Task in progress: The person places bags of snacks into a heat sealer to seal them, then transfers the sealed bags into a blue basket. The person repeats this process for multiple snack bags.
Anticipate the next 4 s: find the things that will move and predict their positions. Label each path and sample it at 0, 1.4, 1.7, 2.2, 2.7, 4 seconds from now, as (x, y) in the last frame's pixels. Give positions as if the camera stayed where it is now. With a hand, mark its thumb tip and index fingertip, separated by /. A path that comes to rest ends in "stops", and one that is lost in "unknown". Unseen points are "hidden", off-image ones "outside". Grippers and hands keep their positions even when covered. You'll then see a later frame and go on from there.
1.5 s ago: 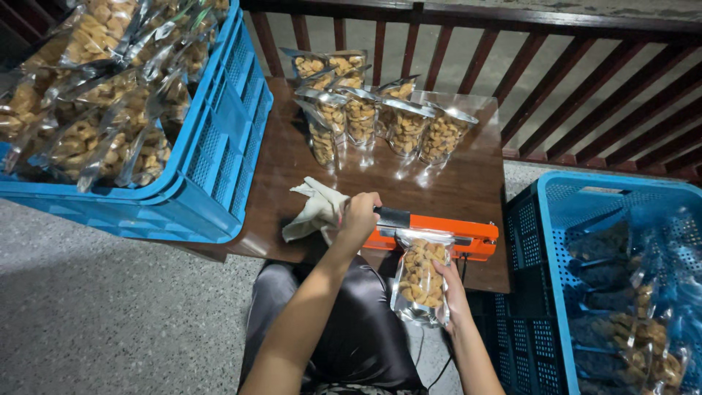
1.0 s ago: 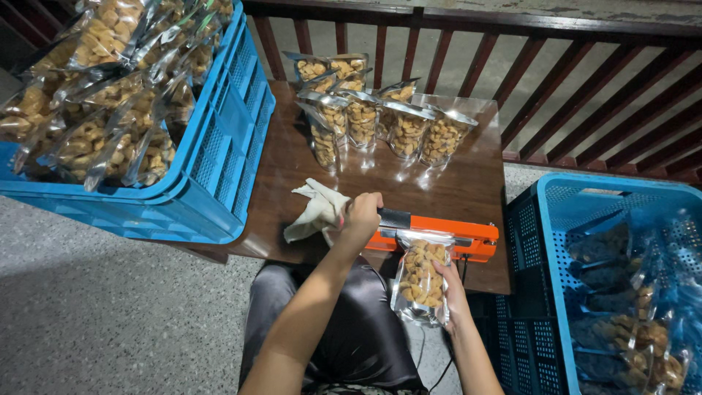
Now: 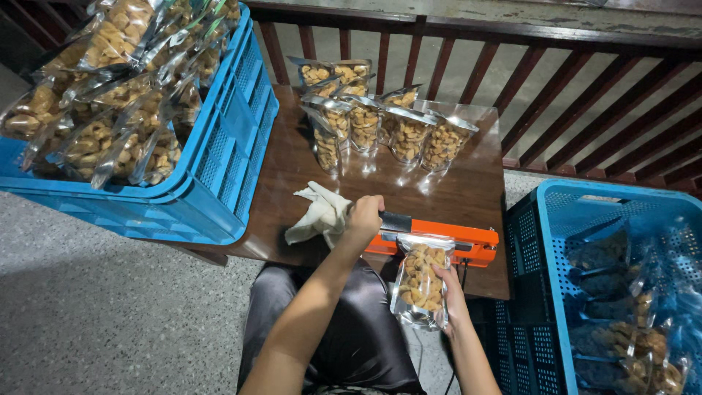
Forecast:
clear pouch of golden snacks: (422, 281) (477, 285) (553, 261) (627, 281) (641, 295) (614, 302)
left hand: (375, 215)/(380, 207) (486, 275)/(461, 221) (567, 257)/(558, 189) (663, 283)/(652, 166) outside/(672, 168) (457, 189)/(458, 162)
right hand: (436, 267)/(433, 257) (487, 285)/(500, 250) (628, 240)/(635, 193) outside/(698, 206) outside (624, 293)/(640, 275)

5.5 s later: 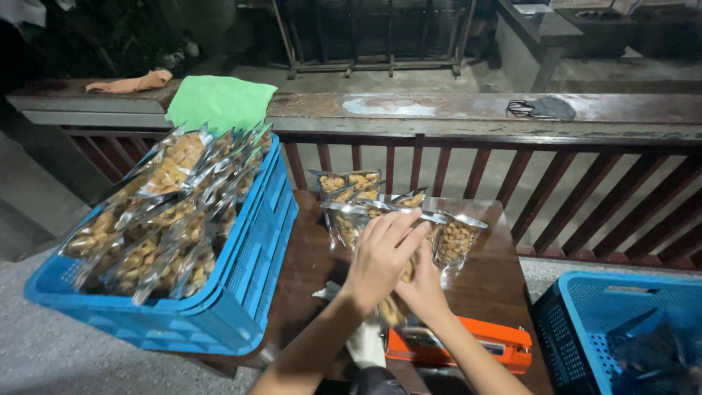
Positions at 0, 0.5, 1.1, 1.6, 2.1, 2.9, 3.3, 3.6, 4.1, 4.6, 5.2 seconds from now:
clear pouch of golden snacks: (397, 280) outside (452, 394) outside outside (456, 394) outside outside outside outside outside
left hand: (410, 248)/(423, 223) (418, 320)/(421, 306) (415, 321)/(415, 317) (408, 317)/(413, 315) (407, 320)/(412, 313) (408, 319)/(412, 314) (407, 322)/(412, 314) (407, 322)/(412, 314) (407, 320)/(412, 317) (431, 331)/(437, 314) (450, 345)/(468, 334)
right hand: (388, 271)/(411, 233) (443, 373)/(433, 366) (452, 363)/(441, 362) (460, 364)/(452, 362) (456, 363)/(453, 359) (457, 364)/(451, 362) (455, 365)/(451, 363) (455, 366)/(451, 364) (458, 364)/(450, 362) (476, 381)/(464, 371) (499, 392)/(497, 372)

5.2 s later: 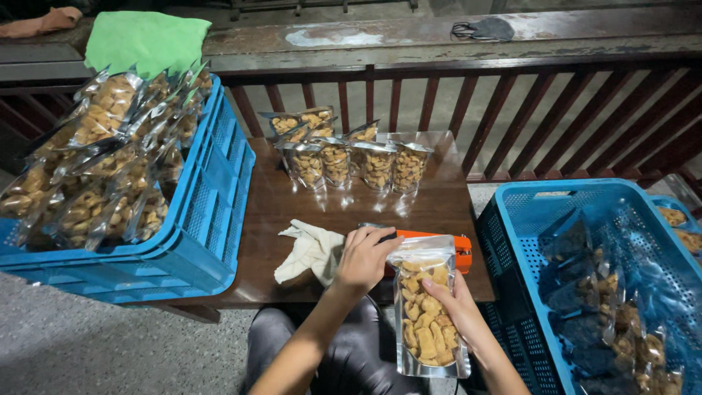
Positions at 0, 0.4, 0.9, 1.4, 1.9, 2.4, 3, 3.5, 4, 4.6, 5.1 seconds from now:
clear pouch of golden snacks: (428, 308) (473, 280) (595, 243) (566, 263) (566, 259) hidden hidden hidden hidden hidden hidden
clear pouch of golden snacks: (410, 167) (410, 167) (410, 167) (410, 167) (410, 167) (404, 169) (439, 197) (420, 275) (407, 296) stops
left hand: (386, 250)/(400, 238) (457, 255)/(437, 221) (584, 262)/(590, 221) (514, 252)/(513, 232) (458, 228)/(459, 215) (369, 189)/(374, 191) (402, 165)/(393, 143) (387, 216)/(389, 218) (361, 239)/(366, 235) stops
right hand: (427, 280)/(429, 268) (470, 268)/(492, 240) (596, 261)/(594, 213) (562, 250)/(573, 239) (566, 250)/(577, 248) (427, 159)/(420, 146) (469, 152)/(465, 144) (415, 283)/(433, 244) (404, 279)/(398, 276) (408, 276)/(405, 271) (407, 276)/(405, 272)

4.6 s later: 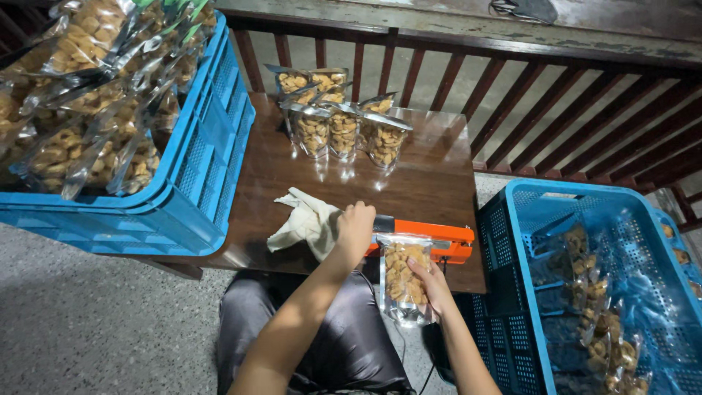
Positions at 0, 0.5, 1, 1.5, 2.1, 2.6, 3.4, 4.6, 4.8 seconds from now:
clear pouch of golden snacks: (406, 278) (407, 278) (407, 279) (405, 279) (405, 278) (415, 289) (427, 321) (569, 205) (554, 238)
left hand: (363, 221)/(368, 218) (366, 220)/(368, 215) (367, 222)/(369, 214) (366, 221)/(368, 213) (364, 224)/(369, 215) (387, 244)/(373, 222) (426, 248)/(429, 259) (448, 197)/(451, 192) (438, 198)/(440, 202)
right hand: (411, 262)/(407, 256) (410, 262)/(407, 256) (410, 262)/(408, 256) (409, 261)/(408, 256) (409, 264)/(405, 256) (426, 277)/(416, 268) (503, 251)/(491, 246) (594, 219)/(612, 202) (567, 236)/(577, 229)

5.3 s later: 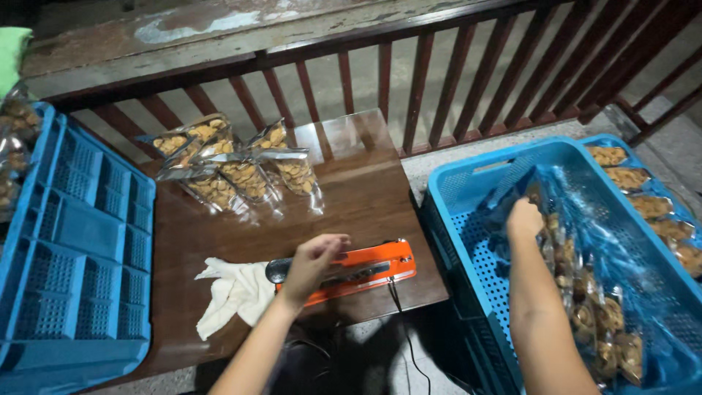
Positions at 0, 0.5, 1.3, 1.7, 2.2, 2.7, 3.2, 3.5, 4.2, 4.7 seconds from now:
clear pouch of golden snacks: (294, 173) (294, 173) (300, 215) (353, 310) (342, 320) stops
left hand: (338, 242)/(348, 239) (279, 203)/(281, 195) (224, 213)/(210, 193) (294, 266)/(289, 269) (282, 288)/(279, 272) (279, 291)/(280, 287) (278, 291)/(280, 287) (282, 279)/(284, 277) (283, 280)/(286, 278) (290, 307)/(280, 277)
right hand: (522, 202)/(525, 202) (366, 183)/(368, 169) (336, 196)/(315, 181) (355, 348)/(349, 312) (334, 332)/(337, 307) (334, 327)/(333, 310) (335, 329)/(340, 312) (335, 330)/(338, 309) (332, 331)/(345, 310) (336, 330)/(338, 313)

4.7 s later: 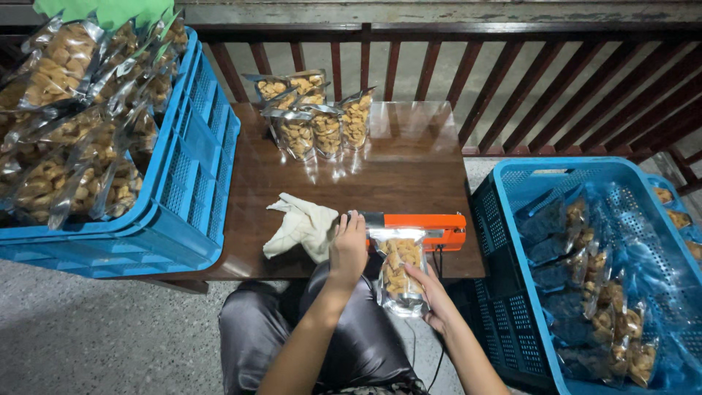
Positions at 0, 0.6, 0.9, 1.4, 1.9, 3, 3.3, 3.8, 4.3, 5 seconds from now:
clear pouch of golden snacks: (401, 271) (430, 283) (469, 284) (610, 201) (544, 216) hidden hidden hidden hidden hidden
clear pouch of golden snacks: (355, 117) (355, 117) (355, 117) (355, 117) (355, 117) (344, 114) (341, 110) (379, 118) (420, 237) (402, 267)
left hand: (363, 244)/(361, 216) (435, 276)/(420, 240) (478, 290)/(492, 249) (585, 228)/(610, 199) (529, 225)/(524, 205) (326, 153)/(324, 134) (335, 158)/(335, 139) (355, 148)/(342, 126) (395, 178)/(395, 180) (363, 211)/(364, 211)
right hand: (407, 266)/(405, 257) (453, 291)/(448, 276) (526, 278)/(527, 247) (613, 217)/(632, 186) (546, 212)/(552, 196) (362, 99)/(359, 90) (362, 100)/(350, 74) (401, 95)/(397, 89) (437, 252)/(428, 215) (408, 261)/(407, 251)

